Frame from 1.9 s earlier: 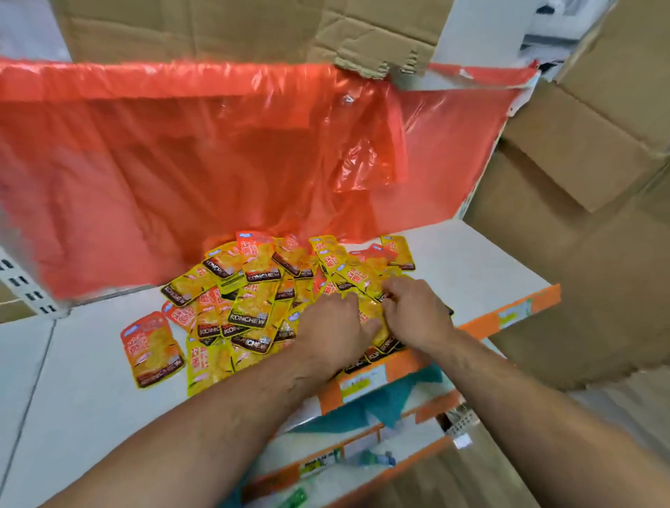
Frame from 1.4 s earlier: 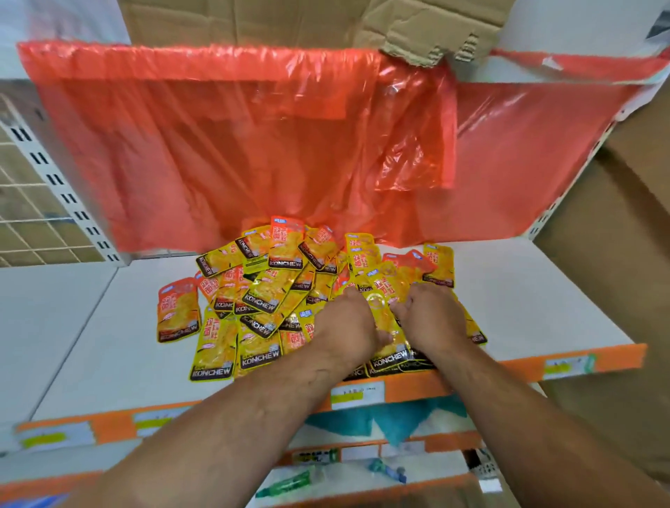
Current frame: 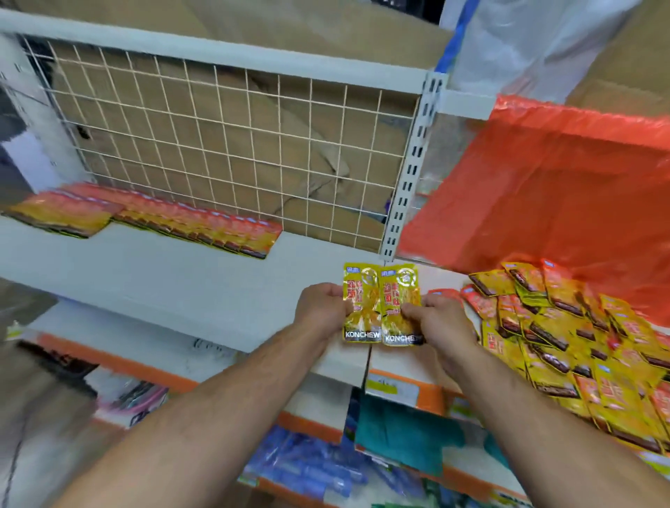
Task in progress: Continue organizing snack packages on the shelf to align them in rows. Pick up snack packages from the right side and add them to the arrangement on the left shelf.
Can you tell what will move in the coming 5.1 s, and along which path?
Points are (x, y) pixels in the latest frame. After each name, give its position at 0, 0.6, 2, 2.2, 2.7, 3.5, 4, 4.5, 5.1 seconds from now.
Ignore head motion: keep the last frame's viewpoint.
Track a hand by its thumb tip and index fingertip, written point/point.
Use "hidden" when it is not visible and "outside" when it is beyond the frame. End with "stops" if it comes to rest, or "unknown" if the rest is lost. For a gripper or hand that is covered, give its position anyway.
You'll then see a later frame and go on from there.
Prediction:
yellow snack packet: (362, 303) (318, 272) (305, 263) (304, 262) (304, 262) (302, 256) stops
yellow snack packet: (401, 305) (350, 277) (325, 261) (324, 264) (324, 266) (321, 260) stops
left hand: (349, 311)/(350, 302) (308, 273)/(307, 268) (296, 264)/(303, 254) (295, 264)/(302, 255) (296, 264)/(303, 253) (367, 296)/(378, 275) (478, 381)/(479, 343) (621, 445)/(611, 398) outside
right hand: (399, 308)/(406, 314) (350, 280)/(357, 279) (324, 263)/(331, 259) (321, 265)/(330, 266) (321, 259)/(339, 259) (369, 305)/(392, 301) (492, 394)/(513, 360) (641, 462)/(659, 430) outside

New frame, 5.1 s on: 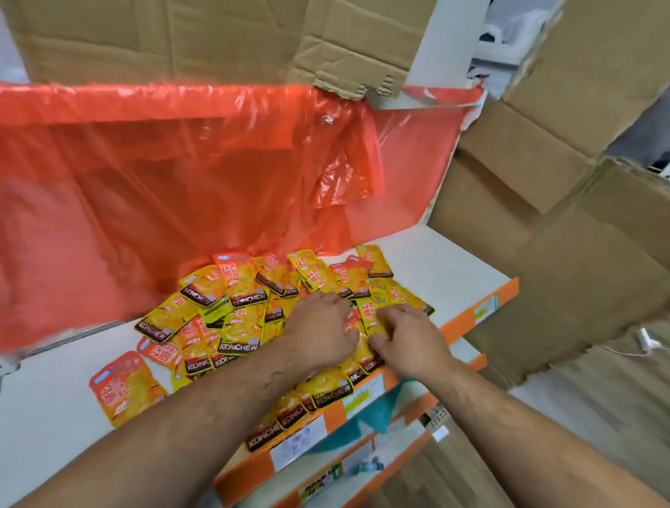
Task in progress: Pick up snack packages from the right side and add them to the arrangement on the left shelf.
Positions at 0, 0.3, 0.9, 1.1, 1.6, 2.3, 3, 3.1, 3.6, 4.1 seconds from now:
yellow snack packet: hidden (318, 275) (332, 295) (330, 298) (309, 319) outside outside outside outside outside
yellow snack packet: (371, 319) (376, 321) (391, 315) (390, 314) (354, 310) outside outside outside outside outside
left hand: (356, 329)/(346, 306) (356, 310)/(342, 281) (333, 311)/(317, 299) (330, 310)/(314, 299) (307, 329)/(300, 328) outside outside outside outside outside
right hand: (371, 336)/(378, 315) (363, 316)/(379, 293) (382, 308)/(393, 285) (386, 302)/(392, 291) (357, 308)/(359, 308) outside outside outside outside outside

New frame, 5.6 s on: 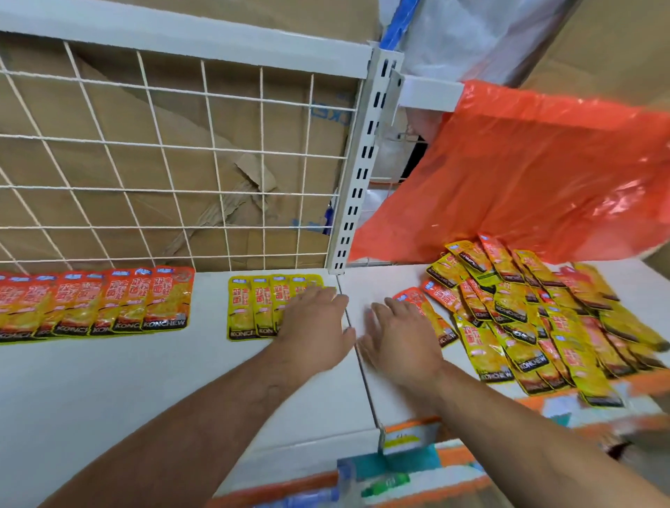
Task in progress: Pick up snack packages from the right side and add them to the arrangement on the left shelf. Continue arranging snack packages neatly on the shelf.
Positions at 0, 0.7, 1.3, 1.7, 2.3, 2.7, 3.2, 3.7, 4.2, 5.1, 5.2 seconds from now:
red and yellow snack packet: (425, 312) (425, 312) (414, 325) (408, 321) (381, 308) (302, 399) (52, 499) outside outside outside outside
red and yellow snack packet: (442, 294) (442, 294) (434, 310) (431, 310) (406, 314) (333, 377) (130, 463) outside outside outside outside
left hand: (355, 327)/(346, 301) (446, 340)/(436, 314) (412, 328)/(395, 316) (404, 322)/(392, 311) (378, 332)/(377, 327) (313, 431)/(308, 421) outside outside outside outside outside
right hand: (365, 337)/(375, 320) (465, 351)/(465, 323) (449, 325)/(450, 305) (444, 313)/(449, 292) (412, 309)/(437, 310) (344, 376)/(363, 375) (149, 462)/(166, 465) outside outside outside outside

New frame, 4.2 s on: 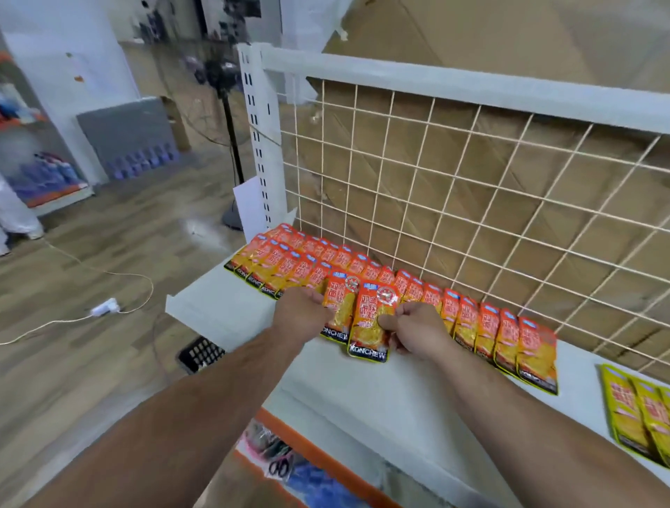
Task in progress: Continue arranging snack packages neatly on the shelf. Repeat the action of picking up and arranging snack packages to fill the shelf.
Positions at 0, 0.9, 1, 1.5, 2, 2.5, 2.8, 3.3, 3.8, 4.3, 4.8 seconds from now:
red and yellow snack packet: (339, 307) (326, 293) (319, 292) (319, 293) (326, 289) (332, 293) stops
red and yellow snack packet: (373, 320) (351, 308) (346, 303) (347, 305) (348, 305) stops
left hand: (335, 310)/(325, 304) (326, 284)/(312, 275) (323, 278)/(307, 270) (317, 281)/(307, 268) (326, 306)/(323, 277) (337, 293)/(338, 276) (385, 347)/(399, 322) outside outside outside outside
right hand: (382, 322)/(402, 319) (359, 311)/(364, 316) (355, 304)/(359, 308) (360, 302)/(360, 310) (355, 293)/(369, 302) (358, 291)/(372, 307) (384, 366)/(416, 356) outside outside outside outside

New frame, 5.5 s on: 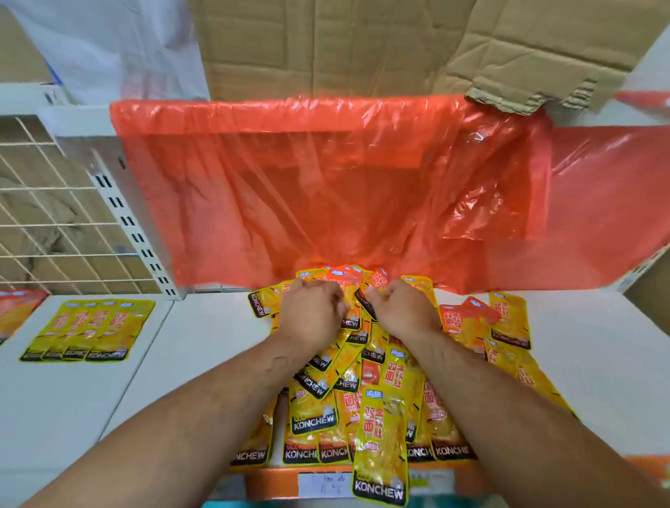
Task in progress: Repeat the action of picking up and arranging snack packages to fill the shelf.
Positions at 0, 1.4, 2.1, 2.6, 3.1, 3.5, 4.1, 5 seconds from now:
red and yellow snack packet: (347, 296) (284, 311) outside outside outside outside outside outside
red and yellow snack packet: (374, 292) (334, 297) outside outside outside outside outside outside
left hand: (348, 302)/(340, 296) (282, 320)/(271, 320) outside outside outside outside outside outside
right hand: (368, 286)/(385, 297) (344, 305)/(356, 305) outside outside outside outside outside outside

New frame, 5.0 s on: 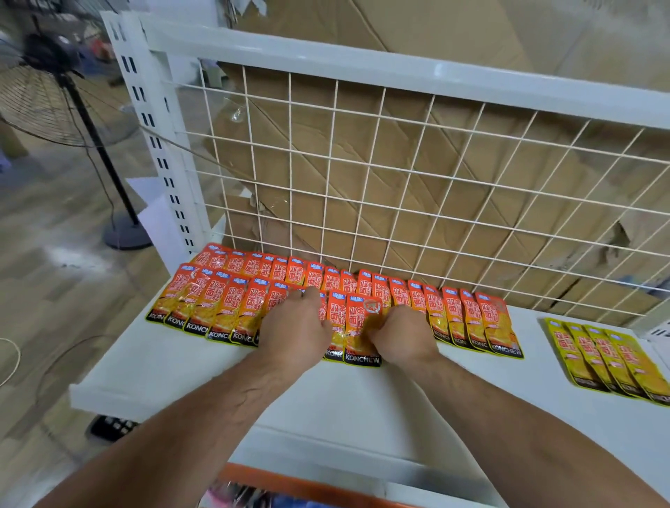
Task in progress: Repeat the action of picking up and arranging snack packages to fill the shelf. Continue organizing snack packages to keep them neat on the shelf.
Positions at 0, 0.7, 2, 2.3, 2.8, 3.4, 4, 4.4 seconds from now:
left hand: (330, 312)/(318, 295) (446, 357)/(442, 316) outside outside outside outside outside outside
right hand: (375, 324)/(383, 336) (456, 375)/(472, 339) outside outside outside outside outside outside

